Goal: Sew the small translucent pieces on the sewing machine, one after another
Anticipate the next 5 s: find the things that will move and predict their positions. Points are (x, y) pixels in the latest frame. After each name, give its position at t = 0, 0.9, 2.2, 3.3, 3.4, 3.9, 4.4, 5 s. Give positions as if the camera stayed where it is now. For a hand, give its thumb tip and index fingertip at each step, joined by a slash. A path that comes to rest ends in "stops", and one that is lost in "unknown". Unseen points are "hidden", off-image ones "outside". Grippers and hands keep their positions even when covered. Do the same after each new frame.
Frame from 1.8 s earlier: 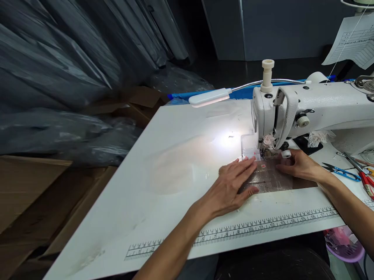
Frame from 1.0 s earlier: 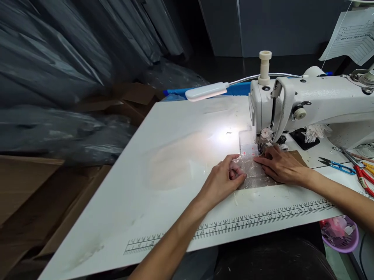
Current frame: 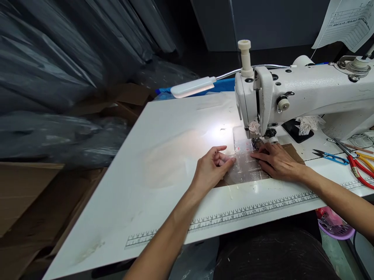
small translucent fabric piece: (245, 165) (248, 164) (250, 159) (250, 157) (250, 157) (249, 157) (250, 157) (249, 154)
left hand: (236, 159)/(228, 148) (237, 160)/(230, 150) (250, 153)/(252, 145) (250, 157)/(252, 146) (250, 157)/(253, 146) (251, 157)/(253, 145) (251, 157)/(253, 145) (250, 165)/(252, 159)
right hand: (259, 162)/(249, 156) (267, 156)/(254, 154) (262, 163)/(252, 158) stops

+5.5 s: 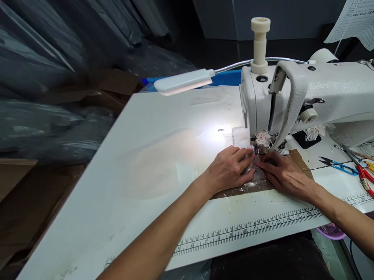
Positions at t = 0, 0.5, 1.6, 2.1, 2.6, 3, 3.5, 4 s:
small translucent fabric piece: (251, 159) (252, 155) (253, 157) (252, 156) (250, 152) (248, 149) (247, 144) (245, 139)
left hand: (255, 167)/(254, 157) (255, 161)/(252, 152) (255, 172)/(258, 173) (256, 169)/(255, 172) (253, 174)/(255, 171) (251, 172)/(255, 166) (251, 167)/(255, 157) (252, 165)/(251, 156)
right hand: (266, 172)/(254, 164) (265, 168)/(255, 158) (266, 164)/(255, 162) (267, 165)/(255, 163) (266, 164)/(255, 161) (265, 165)/(253, 160) (264, 165)/(253, 157) (276, 148)/(278, 157)

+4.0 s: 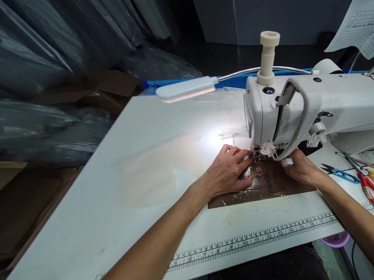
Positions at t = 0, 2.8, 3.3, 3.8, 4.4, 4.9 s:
small translucent fabric piece: (247, 145) (232, 145) (236, 166) (235, 167) (238, 179) (238, 180)
blue thread snips: (342, 174) (342, 174) (342, 174) (340, 173) (284, 172) (265, 166)
left hand: (254, 172)/(252, 163) (228, 159)/(231, 145) (249, 157)/(246, 159) (247, 160)/(246, 147) (258, 171)/(252, 154) (255, 168)/(251, 150)

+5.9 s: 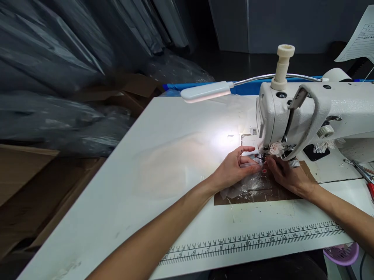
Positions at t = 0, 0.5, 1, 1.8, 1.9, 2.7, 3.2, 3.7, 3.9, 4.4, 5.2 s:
small translucent fabric piece: (241, 180) (242, 178) (241, 178) (238, 176) (237, 177) (241, 176) (242, 180) (241, 180) (241, 181) (242, 180) (235, 129)
blue thread snips: (269, 162) (272, 163) (266, 166) (269, 162) (269, 163) (268, 166) (261, 169) (259, 170) (259, 170) (258, 169) (297, 166)
left hand: (261, 167)/(255, 151) (261, 168)/(255, 150) (263, 170)/(254, 151) (245, 171)/(247, 154) (241, 168)/(244, 153) (250, 167)/(248, 146) (257, 173)/(253, 147) (260, 176)/(253, 146) (260, 175)/(253, 146) (260, 176)/(254, 147) (238, 120)/(229, 130)
right hand: (266, 160)/(266, 167) (270, 161)/(267, 163) (260, 167)/(263, 162) (263, 165)/(262, 169) (263, 164)/(261, 166) (263, 168)/(260, 167) (261, 169)/(260, 170) (254, 171)/(259, 173) (256, 171)/(261, 174) (256, 170)/(260, 174) (298, 167)/(294, 173)

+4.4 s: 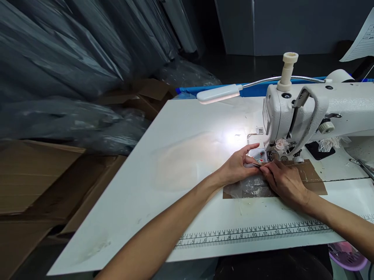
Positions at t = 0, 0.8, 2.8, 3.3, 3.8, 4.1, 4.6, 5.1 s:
small translucent fabric piece: (248, 176) (242, 129) hidden hidden hidden hidden hidden hidden
small translucent fabric piece: hidden hidden (207, 155) (190, 159) (189, 161) (193, 160) stops
blue thread snips: (264, 166) (302, 164) (313, 167) stops
left hand: (265, 172)/(260, 145) (244, 120)/(236, 130) (191, 131)/(189, 126) (161, 153)/(166, 153) (158, 154)/(161, 150) (159, 156)/(167, 155) (158, 154)/(162, 150) (159, 156)/(165, 153)
right hand: (261, 167)/(265, 171) (302, 164)/(298, 170) unknown

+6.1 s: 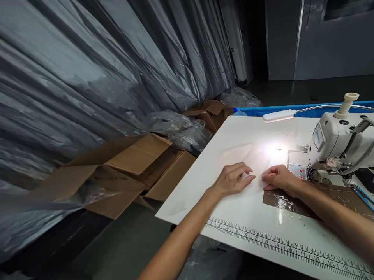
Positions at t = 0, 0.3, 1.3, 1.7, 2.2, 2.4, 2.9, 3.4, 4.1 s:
small translucent fabric piece: (252, 179) (249, 173) (313, 230) (303, 197) (302, 197) (301, 196) (302, 194) (328, 264) (312, 195)
left hand: (254, 178)/(253, 176) (239, 158)/(237, 162) (307, 216)/(313, 222) (297, 177)/(290, 182) (294, 185)/(290, 182) (293, 177)/(285, 178) (290, 169)/(278, 172) (312, 243)/(305, 232) (304, 188)/(305, 180)
right hand: (259, 181)/(262, 178) (264, 183)/(266, 180) (335, 238)/(318, 220) (316, 189)/(318, 190) (316, 189)/(319, 190) (319, 188)/(321, 191) (330, 181)/(323, 191) (370, 229)/(363, 235) (330, 196)/(335, 190)

